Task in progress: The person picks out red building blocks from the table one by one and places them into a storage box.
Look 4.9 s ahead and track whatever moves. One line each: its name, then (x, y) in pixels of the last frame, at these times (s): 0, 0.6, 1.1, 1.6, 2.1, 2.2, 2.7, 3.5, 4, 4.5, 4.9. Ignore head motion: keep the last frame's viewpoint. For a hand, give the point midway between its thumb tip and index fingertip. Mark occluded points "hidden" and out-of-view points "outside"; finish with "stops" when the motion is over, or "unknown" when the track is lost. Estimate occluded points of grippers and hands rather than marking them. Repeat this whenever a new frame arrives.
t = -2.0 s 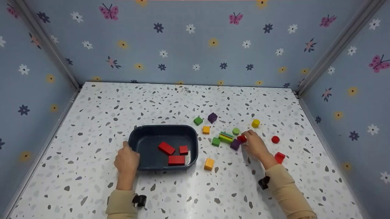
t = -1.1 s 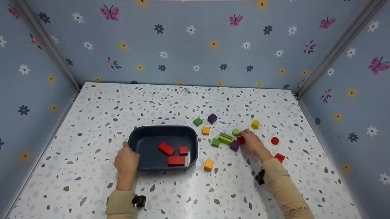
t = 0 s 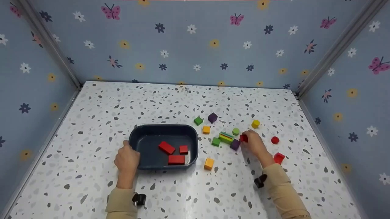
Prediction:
red cube block: (243, 138) (235, 136) (220, 137) (200, 140) (182, 145) (179, 146) (163, 155) (159, 160) stops
right hand: (237, 136) (229, 134) (214, 134) (194, 138) (176, 143) (173, 144) (157, 152) (157, 157) stops

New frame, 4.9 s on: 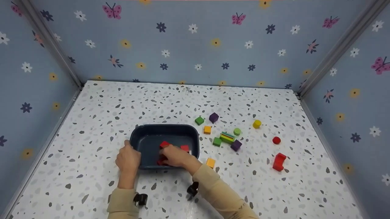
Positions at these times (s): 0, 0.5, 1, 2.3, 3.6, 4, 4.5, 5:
right hand: (158, 157) (159, 151) (171, 147) (234, 148) (279, 155) (278, 157) (277, 159) (276, 160)

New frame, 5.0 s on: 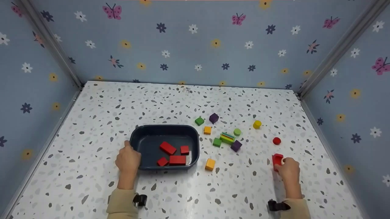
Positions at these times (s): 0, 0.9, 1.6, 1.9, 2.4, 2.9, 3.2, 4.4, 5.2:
red arch block: (277, 161) (262, 148) (237, 137) (225, 133) (205, 132) (193, 131) (189, 131) (180, 137) (179, 139)
right hand: (276, 161) (259, 147) (235, 137) (223, 133) (204, 131) (192, 129) (187, 129) (180, 136) (181, 136)

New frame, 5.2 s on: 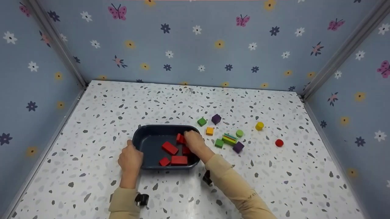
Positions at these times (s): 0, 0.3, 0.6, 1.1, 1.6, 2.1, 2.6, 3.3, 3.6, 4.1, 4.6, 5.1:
right hand: (183, 137) (183, 137) (182, 136) (183, 132) (193, 130) (207, 134) (225, 138) (247, 141) (255, 141) (268, 140) (272, 139) (273, 138)

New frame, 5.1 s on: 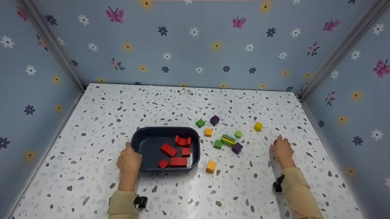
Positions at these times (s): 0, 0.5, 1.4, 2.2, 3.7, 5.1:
red cylinder block: (276, 143) (275, 143) (269, 143) (244, 137) (189, 134) (155, 151)
right hand: (271, 138) (272, 139) (263, 140) (238, 134) (184, 132) (151, 149)

